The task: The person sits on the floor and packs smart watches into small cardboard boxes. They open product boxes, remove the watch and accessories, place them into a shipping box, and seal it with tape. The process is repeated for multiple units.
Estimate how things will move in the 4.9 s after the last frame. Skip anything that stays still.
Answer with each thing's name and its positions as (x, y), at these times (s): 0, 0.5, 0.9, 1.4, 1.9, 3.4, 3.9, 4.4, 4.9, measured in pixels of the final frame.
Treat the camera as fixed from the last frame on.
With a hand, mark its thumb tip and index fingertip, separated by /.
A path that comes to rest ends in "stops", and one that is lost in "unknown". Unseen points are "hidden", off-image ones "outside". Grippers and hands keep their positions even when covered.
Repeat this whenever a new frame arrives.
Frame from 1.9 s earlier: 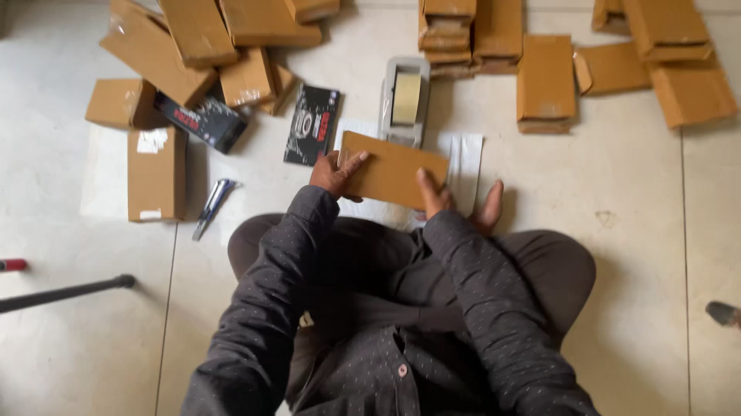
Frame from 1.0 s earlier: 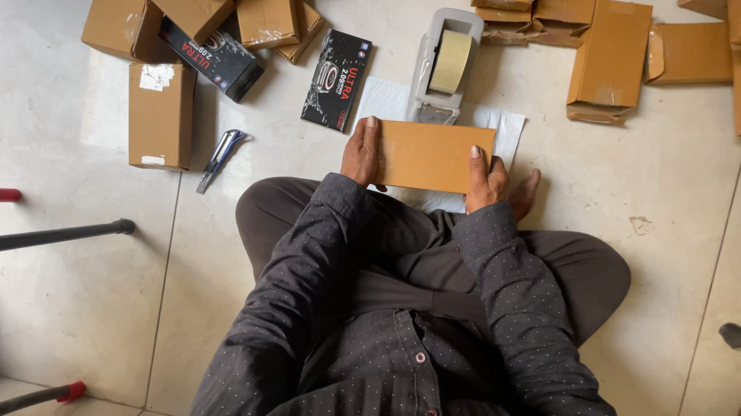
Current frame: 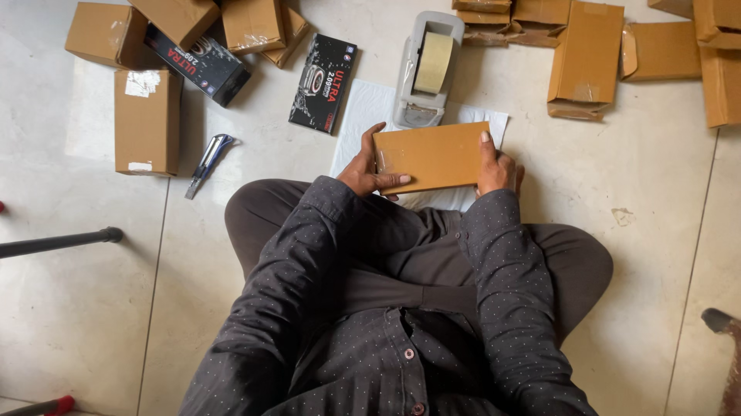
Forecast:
flat brown cardboard shipping box: (432, 157) (418, 158) (416, 164) (421, 171) (420, 164) (413, 151) (415, 153) (414, 164) (402, 170)
left hand: (404, 179)/(380, 124) (357, 122)/(369, 134) (367, 128)/(371, 141) (401, 152)/(376, 136) (404, 153)/(371, 123) (411, 129)/(386, 133) (409, 129)/(392, 125) (378, 129)/(361, 138) (394, 160)/(365, 138)
right hand: (488, 133)/(476, 160) (490, 139)/(464, 152) (466, 143)/(457, 147) (471, 144)/(468, 143) (431, 158)/(475, 141) (422, 138)/(447, 138) (420, 140)/(444, 140) (477, 135)/(457, 138) (413, 160)/(456, 141)

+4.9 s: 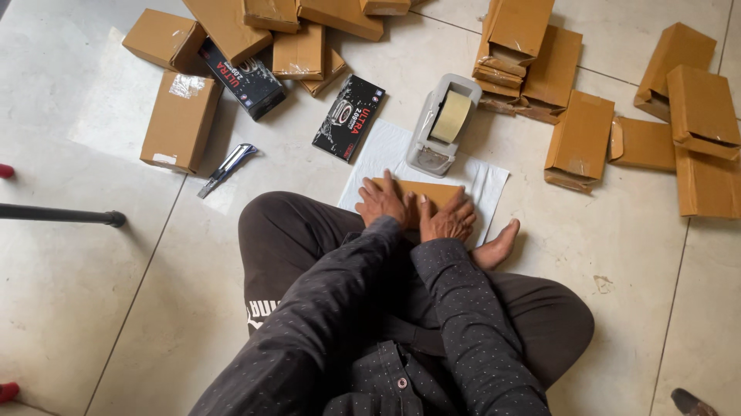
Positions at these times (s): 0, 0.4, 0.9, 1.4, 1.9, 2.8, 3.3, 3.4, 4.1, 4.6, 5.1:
flat brown cardboard shipping box: (413, 205) (415, 202) (416, 197) (414, 199) (411, 222) (353, 165) outside stops
black ULTRA watch box lid: (348, 118) (348, 118) (348, 118) (348, 118) (348, 118) (348, 118) (348, 118) (348, 118) (370, 99) (415, 146) (463, 212)
left hand: (408, 195)/(384, 172) (414, 178)/(391, 179) (412, 168)/(394, 174) (407, 166)/(390, 174) (393, 176)/(373, 171) (370, 181)/(358, 174) (369, 59)/(342, 53) (375, 106)/(353, 96) (374, 134)/(342, 90) (412, 167)/(383, 150) (440, 225)/(428, 198)
right hand: (425, 198)/(465, 187) (435, 184)/(446, 182) (423, 180)/(447, 181) (437, 180)/(449, 178) (431, 215)/(444, 208) (442, 237)/(446, 226) (427, 231)/(430, 224) (425, 231)/(428, 226) (416, 225)/(420, 221) (446, 202)/(432, 194) (453, 213)/(444, 189)

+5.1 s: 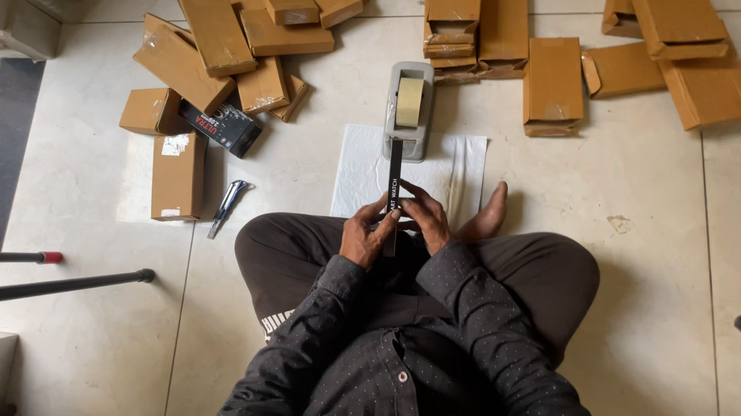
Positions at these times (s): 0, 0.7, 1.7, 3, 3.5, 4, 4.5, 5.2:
black ULTRA watch box lid: (394, 194) (394, 198) (391, 193) (406, 203) (381, 197) (367, 180) (340, 179) (293, 183)
white watch box tray: hidden hidden (406, 198) (413, 225) (407, 203) (420, 189) (385, 193) (387, 202)
white charging cable: hidden hidden hidden hidden (405, 209) (424, 191) (406, 201) (382, 215)
white paper leaflet: hidden hidden hidden hidden (394, 210) (412, 185) hidden hidden
left hand: (397, 216)/(386, 196) (399, 225)/(382, 201) (395, 212)/(388, 192) (409, 211)/(392, 209) (381, 201)/(373, 205) (373, 182)/(361, 192) (349, 175)/(337, 190) (365, 184)/(346, 162)
right hand: (406, 201)/(399, 183) (403, 214)/(393, 194) (421, 191)/(412, 181) (417, 204)/(412, 180) (430, 195)/(411, 190) (427, 206)/(421, 198) (396, 213)/(396, 182) (409, 213)/(410, 194)

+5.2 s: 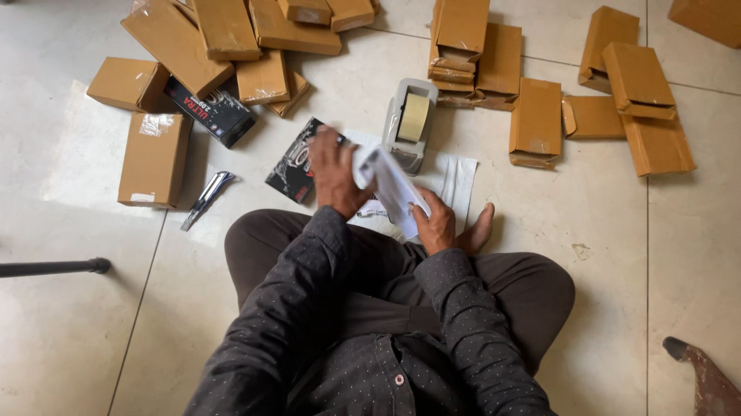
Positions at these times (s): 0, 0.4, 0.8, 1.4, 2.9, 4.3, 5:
white watch box tray: (394, 191) (339, 153) (294, 130) (353, 164) (369, 163) stops
smart watch body: hidden (401, 205) (394, 200) (411, 165) (417, 165) (423, 162) (414, 163)
left hand: (374, 170)/(358, 145) (331, 153)/(329, 144) (281, 131)/(285, 134) (338, 154)/(341, 164) (353, 155)/(356, 166) stops
right hand: (414, 204)/(418, 185) (437, 191)/(444, 177) (393, 215)/(397, 192) (439, 155)/(420, 167) (426, 163)/(411, 172) (433, 161)/(418, 167) (422, 162)/(416, 171)

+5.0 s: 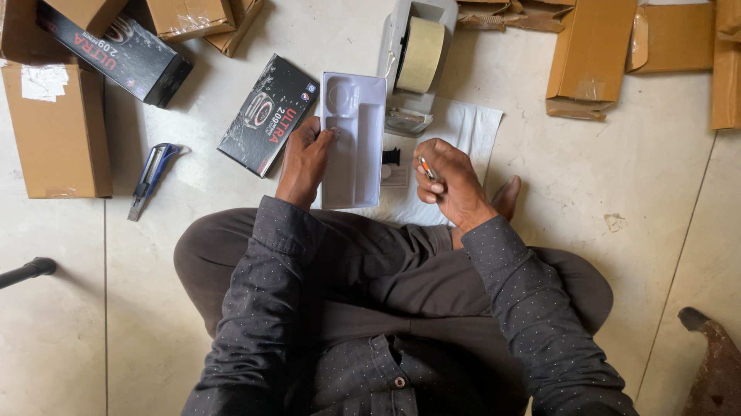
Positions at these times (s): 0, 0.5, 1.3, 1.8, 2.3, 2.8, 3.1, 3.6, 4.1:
white watch box tray: (352, 141) (351, 141) (387, 174) (393, 213) (368, 139) (323, 107) (327, 101) (328, 96) (391, 141)
smart watch body: (427, 169) (430, 166) (434, 147) (418, 174) (354, 82) (285, 63) (293, 51) (289, 49) (379, 88)
white charging cable: (388, 173) hidden hidden hidden hidden (369, 189) (373, 196) (410, 149) (399, 162)
left hand: (333, 129)/(338, 140) (331, 128)/(338, 133) (373, 161)/(372, 156) (399, 182)/(405, 163) (343, 115)/(350, 105) (281, 84)/(299, 100) (288, 72)/(299, 101) (292, 73)/(306, 96) (367, 111)/(378, 119)
right hand: (431, 150)/(422, 158) (441, 140)/(403, 147) (444, 136)/(429, 127) (414, 168)/(411, 158) (460, 131)/(454, 126) (388, 182)/(391, 179) (378, 187)/(379, 178) (415, 143)/(418, 122) (403, 154)/(409, 136)

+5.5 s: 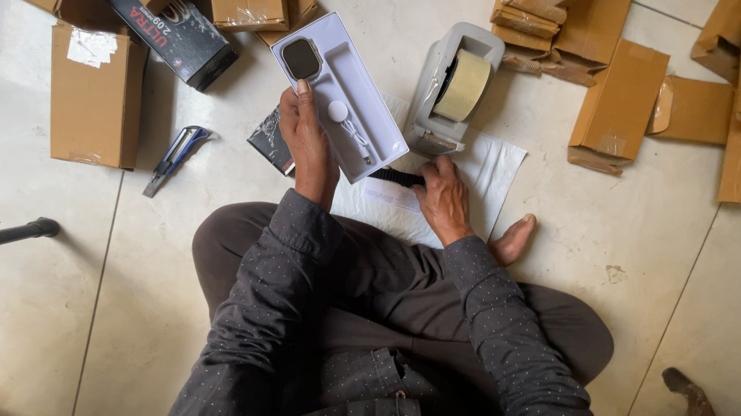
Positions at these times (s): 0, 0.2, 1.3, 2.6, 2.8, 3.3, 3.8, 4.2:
white watch box tray: (340, 98) (343, 96) (400, 134) (398, 143) (401, 144) (381, 129) (390, 135) (390, 137)
smart watch body: (301, 59) (304, 56) (388, 82) (381, 91) (386, 92) (358, 79) (371, 84) (373, 85)
white charging cable: (348, 127) (350, 127) (386, 164) (391, 170) (394, 171) (377, 157) (385, 163) (385, 164)
long black watch strap: (399, 177) (416, 173) (410, 154) (413, 159) (416, 162) (399, 144) (407, 152) (407, 153)
short black buckle strap: (403, 177) (403, 177) hidden (451, 158) (439, 159) (438, 164) (437, 158) (448, 153)
left hand: (299, 85)/(317, 97) (303, 81)/(321, 89) (371, 106)/(381, 109) (371, 110)/(381, 115) (376, 112)/(387, 116) (353, 100)/(364, 105) (365, 105)/(375, 110) (367, 106)/(375, 113)
right hand: (415, 188)/(421, 171) (426, 180)/(430, 175) (459, 149)/(469, 155) (451, 151)/(464, 137) (445, 150)/(461, 148) (446, 162)/(444, 161) (449, 161)/(451, 153) (435, 166)/(442, 146)

